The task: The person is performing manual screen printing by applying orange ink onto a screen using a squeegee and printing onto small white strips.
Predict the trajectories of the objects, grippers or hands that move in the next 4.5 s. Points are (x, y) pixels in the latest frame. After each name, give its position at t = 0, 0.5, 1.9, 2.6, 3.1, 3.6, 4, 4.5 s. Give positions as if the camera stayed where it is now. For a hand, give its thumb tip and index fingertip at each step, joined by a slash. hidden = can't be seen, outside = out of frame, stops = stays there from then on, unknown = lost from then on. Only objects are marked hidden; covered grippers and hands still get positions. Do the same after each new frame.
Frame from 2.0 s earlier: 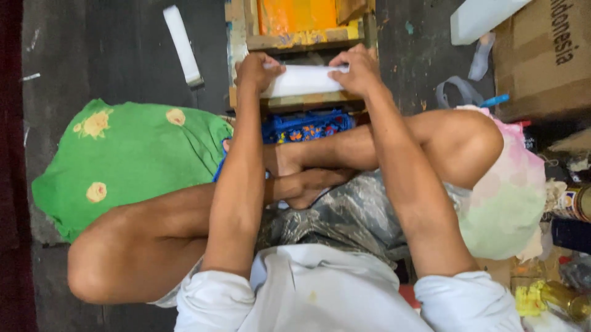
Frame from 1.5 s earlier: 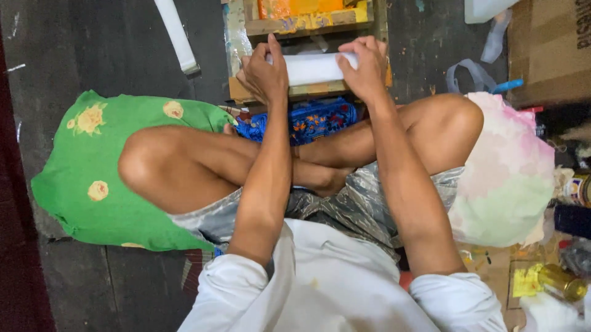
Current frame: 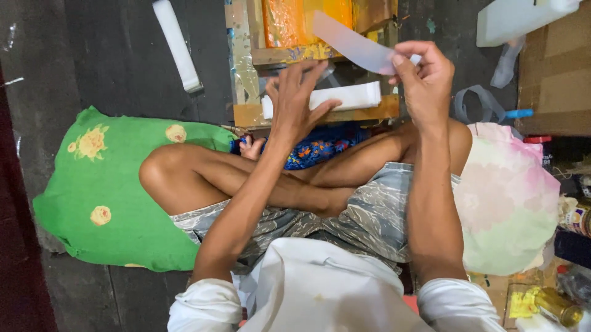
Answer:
single translucent white strip: (360, 50) (352, 64) (342, 73) (307, 8) (310, 17) (312, 26) hidden hidden
wooden printing screen with orange ink: (305, 20) (305, 20) outside outside outside outside (309, 8) outside
left hand: (339, 98)/(326, 64) (306, 67)/(308, 70) (270, 50)/(250, 26) outside outside outside (262, 56)/(251, 32) (282, 78)/(278, 71)
right hand: (395, 56)/(397, 49) (407, 51)/(422, 33) (373, 96)/(356, 85) (312, 69)/(312, 51) (319, 75)/(317, 62) (329, 78)/(324, 69) (338, 89)/(333, 81) (352, 89)/(350, 78)

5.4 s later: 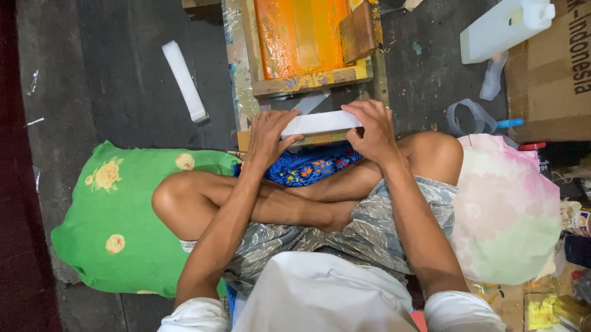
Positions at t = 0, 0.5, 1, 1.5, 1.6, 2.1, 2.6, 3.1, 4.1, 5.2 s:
brown wooden squeegee: (358, 32) (358, 32) (345, 12) outside outside (308, 57) (308, 68) (306, 40) (302, 27) (306, 30)
left hand: (301, 136)/(297, 110) (299, 126)/(291, 102) (270, 20)/(267, 4) outside outside (285, 69)/(288, 52) (296, 77)/(287, 65) (295, 68)/(283, 34) (275, 40)/(283, 20) (290, 52)/(285, 31)
right hand: (354, 132)/(342, 106) (356, 123)/(356, 91) (351, 28)/(355, 15) outside outside (310, 62)/(314, 42) (316, 70)/(322, 50) (318, 53)/(324, 8) (310, 29)/(312, 16) (320, 45)/(327, 4)

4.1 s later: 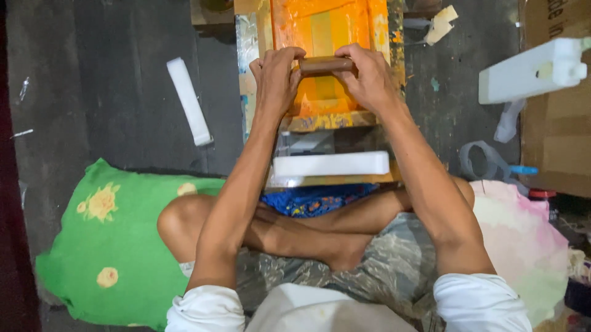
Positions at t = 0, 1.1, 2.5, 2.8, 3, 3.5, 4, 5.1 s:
brown wooden squeegee: (325, 66) (329, 69) (331, 103) (328, 98) (328, 97) (323, 40) (323, 24) (326, 96)
left hand: (292, 72)/(303, 54) (308, 85)/(304, 64) (307, 109)/(302, 96) (307, 109)/(300, 96) (311, 111)/(301, 89) (301, 62)/(296, 29) (292, 27)/(301, 16) (305, 107)/(299, 89)
right hand: (332, 68)/(337, 55) (341, 84)/(353, 43) (342, 105)/(348, 90) (341, 103)/(348, 89) (341, 106)/(349, 84) (339, 59)/(352, 14) (338, 26)/(336, 10) (340, 104)/(349, 83)

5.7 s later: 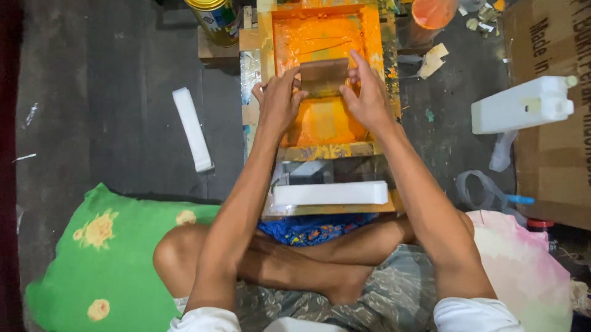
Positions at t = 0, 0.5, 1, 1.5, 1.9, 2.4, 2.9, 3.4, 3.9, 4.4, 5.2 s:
brown wooden squeegee: (324, 75) (325, 71) (326, 132) (325, 129) (325, 109) (322, 39) (323, 93) (325, 135) (325, 130) (323, 87) (325, 111)
left hand: (302, 93)/(301, 70) (295, 73)/(302, 62) (298, 135)/(302, 118) (307, 139)/(300, 124) (306, 127)/(297, 100) (302, 56)/(296, 27) (296, 98)/(301, 85) (301, 142)/(302, 128) (305, 142)/(300, 127) (299, 102)/(298, 89) (298, 116)/(302, 104)
right hand: (341, 84)/(351, 51) (342, 75)/(337, 61) (345, 138)/(338, 126) (342, 138)/(346, 116) (342, 127)/(352, 91) (338, 52)/(351, 12) (340, 93)/(333, 91) (338, 142)/(341, 122) (340, 142)/(345, 121) (337, 98)/(343, 81) (344, 112)/(342, 103)

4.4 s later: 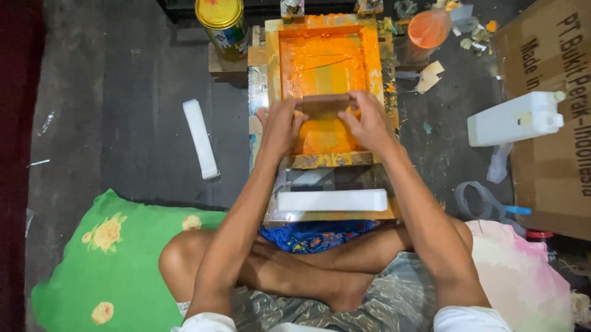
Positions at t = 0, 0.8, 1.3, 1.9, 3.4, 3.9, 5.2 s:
brown wooden squeegee: (326, 104) (327, 126) (331, 148) (327, 135) (328, 147) (328, 145) (324, 60)
left hand: (303, 118)/(302, 106) (302, 130)/(306, 119) (312, 156)/(305, 144) (310, 150)/(304, 135) (302, 151)/(304, 145) (308, 153)/(302, 145) (303, 68)/(302, 59)
right hand: (339, 114)/(344, 99) (345, 127)/(344, 119) (343, 153)/(348, 140) (346, 151)/(351, 130) (344, 147)/(339, 142) (342, 151)/(343, 138) (338, 65)/(341, 50)

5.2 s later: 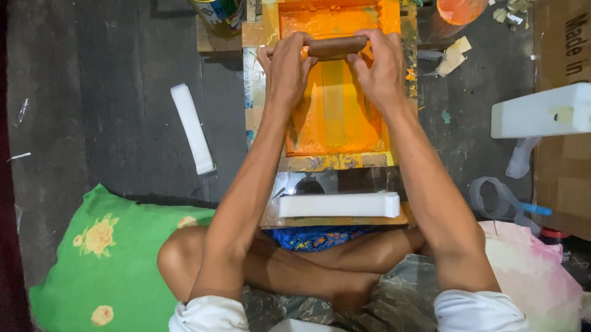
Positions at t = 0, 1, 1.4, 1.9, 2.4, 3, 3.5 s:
brown wooden squeegee: (335, 47) (339, 149) (334, 128) (335, 50) (336, 77) (336, 142) (336, 135)
left hand: (310, 56)/(309, 46) (314, 155)/(311, 138) (312, 143)/(310, 111) (311, 65)/(305, 30) (304, 74)/(320, 67) (307, 147)/(313, 127) (315, 151)/(309, 122)
right hand: (352, 54)/(357, 36) (356, 164)/(358, 143) (351, 143)/(363, 108) (351, 63)/(366, 25) (356, 80)/(348, 68) (357, 155)/(354, 141) (353, 154)/(361, 121)

